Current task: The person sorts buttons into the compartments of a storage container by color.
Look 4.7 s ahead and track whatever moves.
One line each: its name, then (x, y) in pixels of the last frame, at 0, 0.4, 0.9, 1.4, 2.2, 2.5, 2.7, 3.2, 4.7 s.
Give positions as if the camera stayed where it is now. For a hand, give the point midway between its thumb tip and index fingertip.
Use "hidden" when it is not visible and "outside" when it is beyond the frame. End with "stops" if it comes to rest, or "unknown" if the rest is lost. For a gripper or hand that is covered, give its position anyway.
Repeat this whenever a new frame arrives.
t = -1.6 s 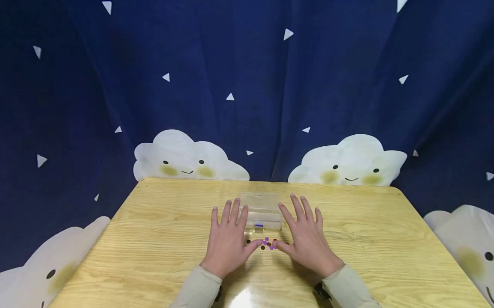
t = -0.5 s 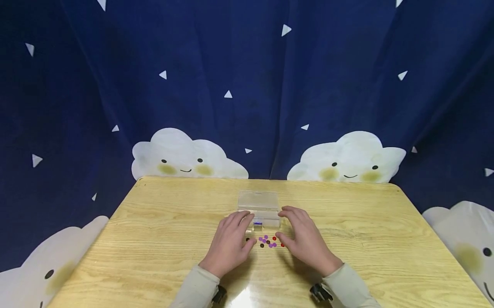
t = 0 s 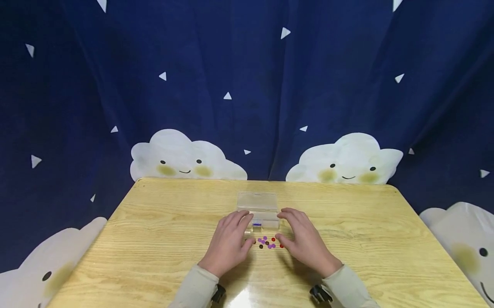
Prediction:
left hand: (256, 226) (255, 223) (245, 216) stops
right hand: (280, 225) (279, 225) (275, 224) (270, 223) (260, 221) (258, 221) (256, 220) (259, 221) (264, 223)

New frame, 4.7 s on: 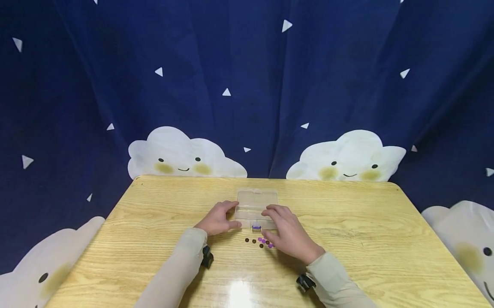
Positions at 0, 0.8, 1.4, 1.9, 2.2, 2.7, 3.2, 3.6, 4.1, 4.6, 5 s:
right hand: (264, 223) (275, 223) (288, 228) (292, 234) (293, 237) (292, 241) stops

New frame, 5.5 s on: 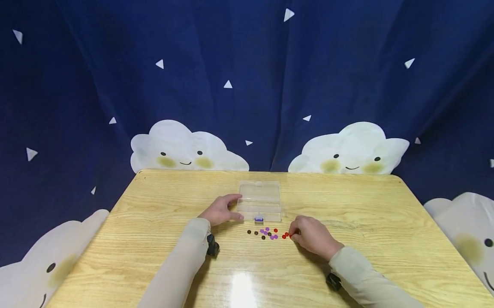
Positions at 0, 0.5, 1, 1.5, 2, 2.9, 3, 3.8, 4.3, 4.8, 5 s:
red button: (290, 236) (290, 236) (290, 236) (293, 230) (293, 221) (277, 209) (275, 207) (261, 209) (254, 206) stops
right hand: (294, 236) (295, 236) (293, 236) (296, 226) (297, 218) (280, 208) (278, 208) (265, 208) (257, 205) (255, 206) (253, 206)

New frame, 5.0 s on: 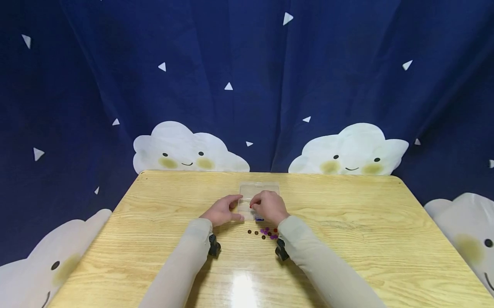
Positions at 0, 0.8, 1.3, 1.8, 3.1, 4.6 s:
right hand: (254, 206) (253, 207) (261, 210) (271, 219) (279, 235) (279, 235)

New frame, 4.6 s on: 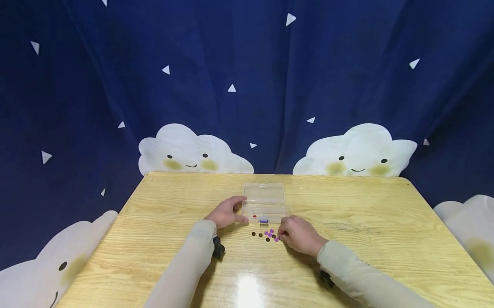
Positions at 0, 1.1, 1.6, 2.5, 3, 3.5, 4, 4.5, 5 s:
purple button: (279, 238) (284, 226) (288, 215) (283, 208) (278, 203) (273, 204) stops
right hand: (283, 237) (288, 224) (292, 215) (287, 209) (282, 203) (276, 203) stops

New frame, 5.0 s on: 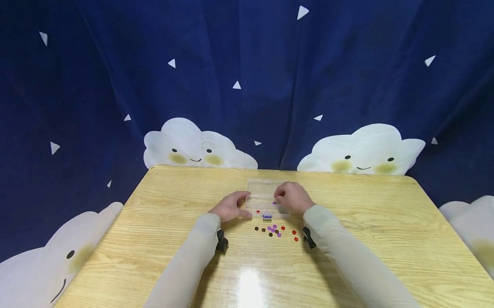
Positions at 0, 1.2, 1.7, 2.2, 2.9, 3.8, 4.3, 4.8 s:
dark brown button: (276, 231) (276, 231) (276, 231) (276, 230) (277, 230) (278, 230) (278, 228) (282, 215)
right hand: (278, 198) (283, 226) (284, 230) (279, 231) (280, 231) (281, 231) (281, 227) (285, 215)

